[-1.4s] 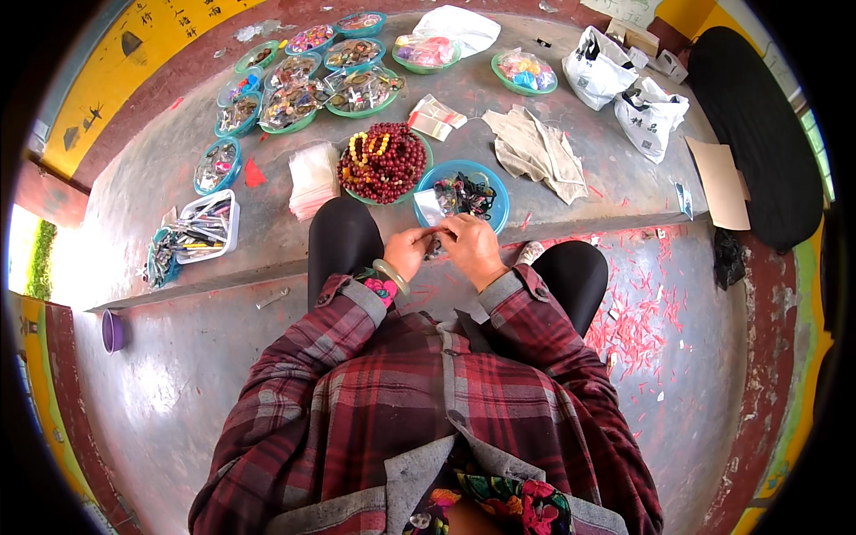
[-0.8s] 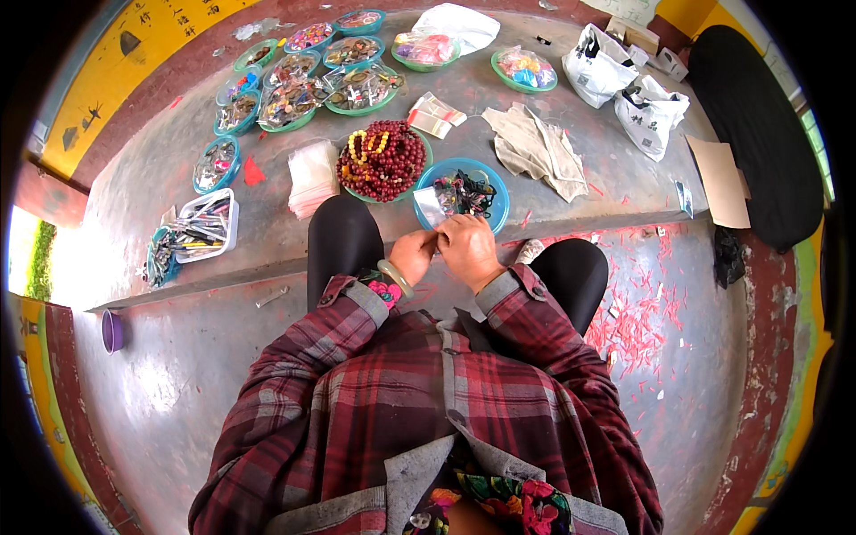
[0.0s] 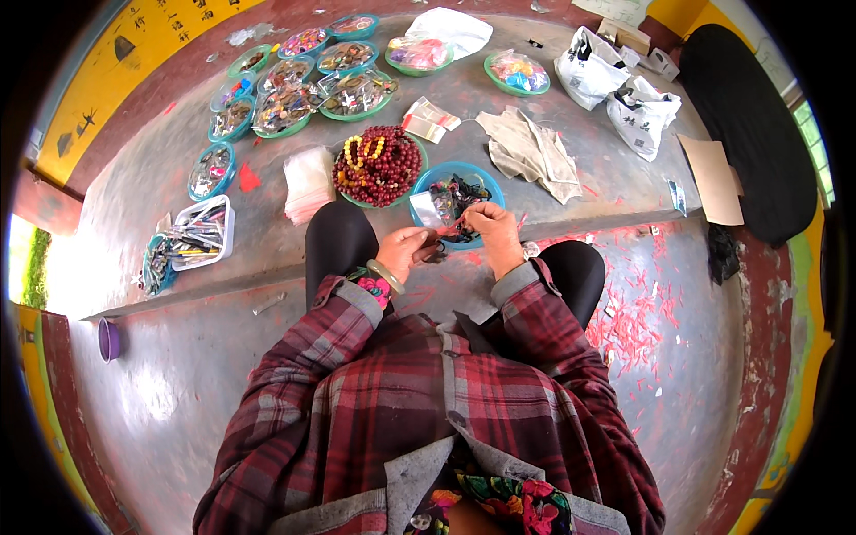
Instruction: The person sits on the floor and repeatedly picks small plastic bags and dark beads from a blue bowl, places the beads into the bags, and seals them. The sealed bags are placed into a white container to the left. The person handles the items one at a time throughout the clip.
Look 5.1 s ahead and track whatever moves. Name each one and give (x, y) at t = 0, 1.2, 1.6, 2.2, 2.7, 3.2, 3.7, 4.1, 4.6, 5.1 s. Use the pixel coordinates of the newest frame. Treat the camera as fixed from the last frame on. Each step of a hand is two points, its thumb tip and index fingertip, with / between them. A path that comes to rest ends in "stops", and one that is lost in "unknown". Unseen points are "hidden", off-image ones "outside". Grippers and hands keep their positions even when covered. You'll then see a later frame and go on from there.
clear bag with dark ornamented hair tie: (432, 250) (434, 255) (444, 248) (455, 259) (454, 264) stops
left hand: (423, 233)/(432, 233) (419, 234)/(427, 234) (426, 229)/(438, 230) (440, 243)/(448, 240) (439, 243)/(451, 244) (440, 245)/(452, 246) (436, 239)/(453, 242) (439, 242)/(447, 246) stops
right hand: (469, 215)/(465, 214) (630, 323)/(626, 325) (480, 236)/(480, 216) (464, 242)/(458, 238) (463, 247)/(458, 241) (467, 248)/(459, 242) (468, 248)/(460, 247) (468, 245)/(458, 236) (458, 251)/(458, 250) (463, 246)/(465, 251)

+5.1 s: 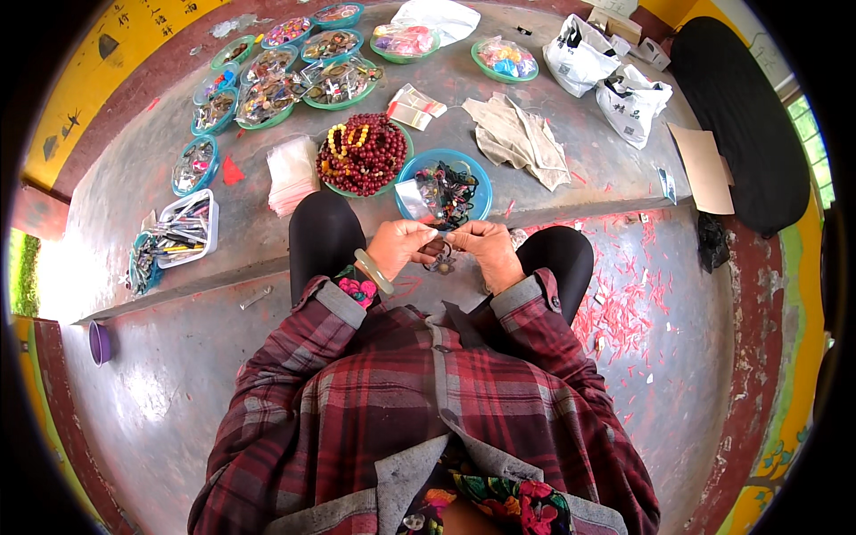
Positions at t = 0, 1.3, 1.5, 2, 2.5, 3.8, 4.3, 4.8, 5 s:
clear bag with dark ornamented hair tie: (440, 255) (438, 257) (439, 256) (436, 236) (437, 220) (441, 230) (446, 230) (432, 243) (433, 243)
left hand: (430, 230)/(438, 237) (430, 233)/(434, 240) (429, 232)/(433, 239) (415, 215)/(421, 222) (410, 210)/(422, 210) (426, 230)/(434, 234) (428, 230)/(435, 233) (422, 218)/(433, 220) (420, 217)/(432, 220)
right hand: (451, 235)/(452, 240) (453, 231)/(454, 238) (455, 230)/(456, 236) (473, 213)/(462, 225) (457, 228)/(450, 230) (474, 215)/(461, 221) (469, 221)/(462, 225) (454, 229)/(449, 234) (454, 228)/(448, 234)

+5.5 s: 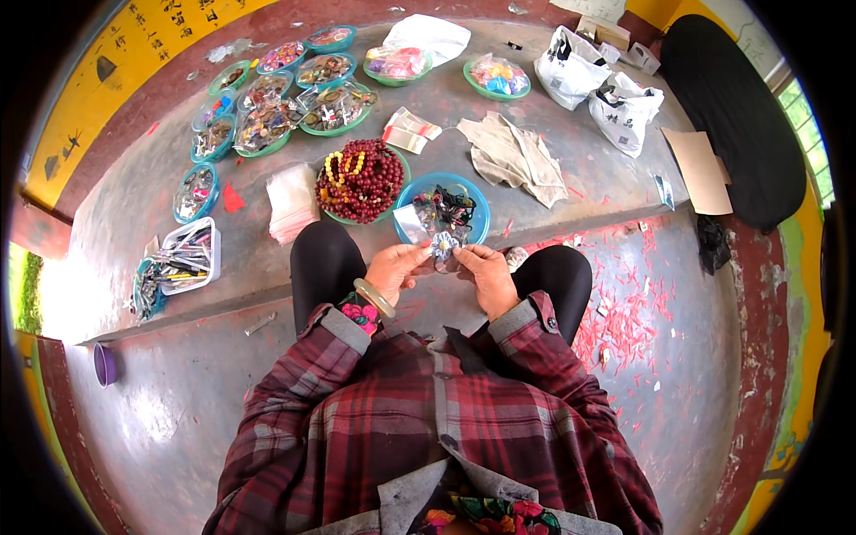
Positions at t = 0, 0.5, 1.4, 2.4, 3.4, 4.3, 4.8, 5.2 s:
left hand: (424, 250)/(432, 253) (423, 258)/(425, 256) (425, 258)/(430, 257) (427, 256)/(430, 256) (435, 269)/(437, 269) (432, 259)/(436, 263) stops

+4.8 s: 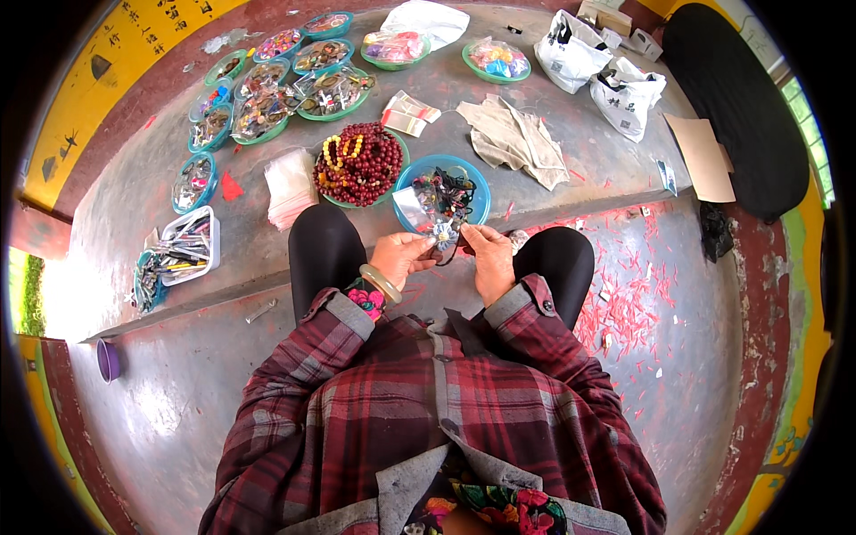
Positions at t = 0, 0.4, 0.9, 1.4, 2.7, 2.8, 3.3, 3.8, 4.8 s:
clear bag with dark ornamented hair tie: (445, 242) (442, 238) (443, 238) (433, 225) (444, 262) (444, 262) (444, 242) (444, 226) (448, 238)
left hand: (428, 238)/(434, 243) (426, 237)/(432, 241) (425, 236)/(434, 240) (416, 227)/(424, 231) (433, 256)/(436, 260) (433, 257)/(436, 260) (418, 244)/(433, 233) (420, 231)/(423, 221) (429, 239)/(437, 237)
right hand: (467, 227)/(460, 229) (468, 224)/(461, 227) (461, 230)/(458, 231) (455, 232)/(450, 234) (452, 238)/(447, 240) (453, 237)/(447, 240) (467, 222)/(453, 230) (461, 228)/(459, 225) (461, 229)/(453, 226)

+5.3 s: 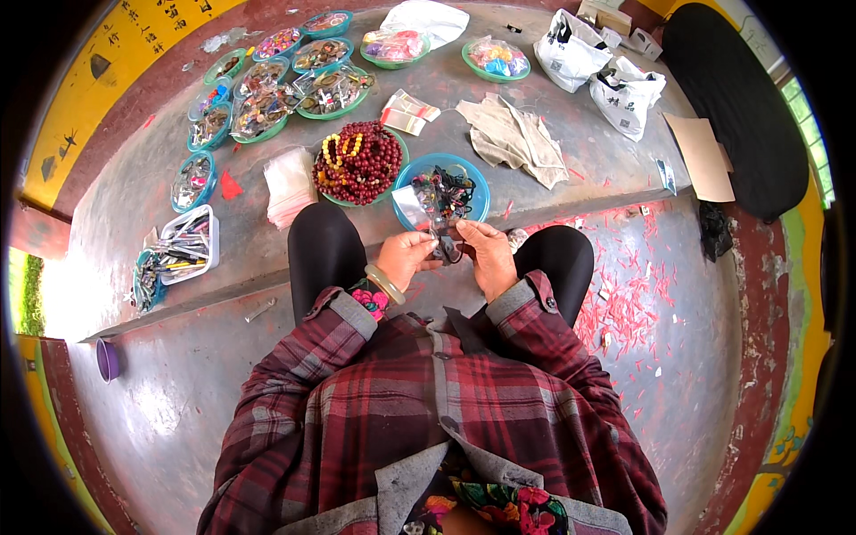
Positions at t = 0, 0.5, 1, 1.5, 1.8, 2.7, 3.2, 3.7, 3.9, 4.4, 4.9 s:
clear bag with dark ornamented hair tie: (448, 245) (448, 245) (448, 261) (448, 246) (449, 248) (448, 244) (277, 195) (268, 232) (199, 186) hidden hidden
small clear plastic bag: hidden hidden hidden hidden hidden hidden hidden hidden hidden (284, 186) (357, 178)
left hand: (430, 241)/(438, 240) (429, 241)/(437, 241) (435, 256)/(439, 255) (426, 241)/(433, 243) (427, 240)/(431, 245) (439, 248)/(444, 243) (278, 207)/(279, 205) (261, 239)/(263, 238) (202, 202)/(208, 200) (280, 205)/(289, 205) (352, 168)/(359, 181)
right hand: (465, 224)/(455, 223) (466, 225)/(456, 223) (452, 235)/(448, 237) (474, 221)/(467, 222) (474, 221)/(468, 223) (475, 220)/(465, 223) (471, 218)/(460, 223) (447, 225)/(440, 234) (444, 227)/(438, 236) (442, 234)/(436, 243) (415, 302)/(417, 303)

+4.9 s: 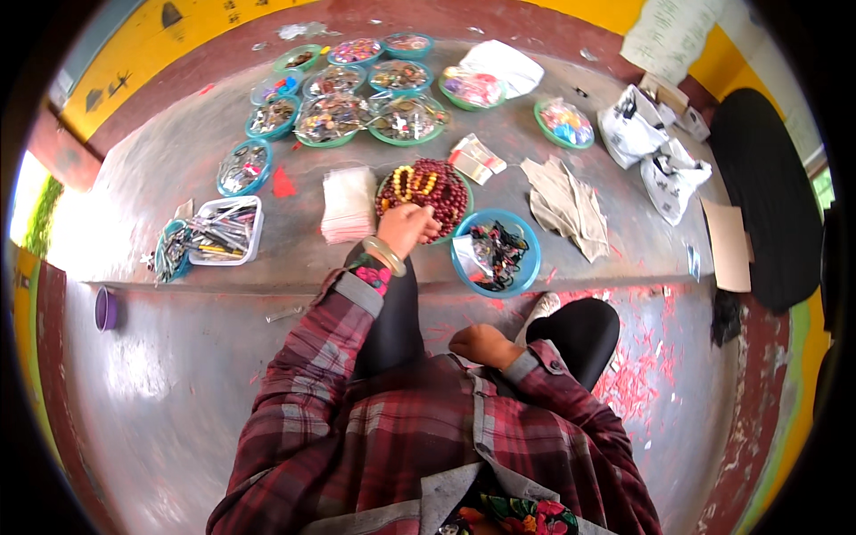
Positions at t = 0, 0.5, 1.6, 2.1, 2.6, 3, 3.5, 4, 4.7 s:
small clear plastic bag: (431, 221) (452, 270) (450, 278) (448, 272) (464, 247) (482, 281) (477, 271) (484, 278) (485, 281)
small dark hair accessory: hidden hidden (487, 266) (492, 254) (504, 276) (507, 266) hidden hidden hidden
left hand: (428, 210)/(431, 224) (459, 259)/(442, 264) (456, 273)/(442, 275) (454, 264)/(441, 267) (469, 239)/(463, 233) (480, 278)/(482, 284) (469, 259)/(478, 259) (476, 271)/(480, 272) (476, 273)/(481, 271)
right hand: (455, 349)/(456, 349) (460, 351)/(466, 350) (481, 274)/(482, 274) (492, 256)/(494, 255) (504, 279)/(500, 279) (514, 269)/(508, 265) (492, 271)/(483, 271) (495, 275)/(490, 276) (494, 281)/(493, 284)

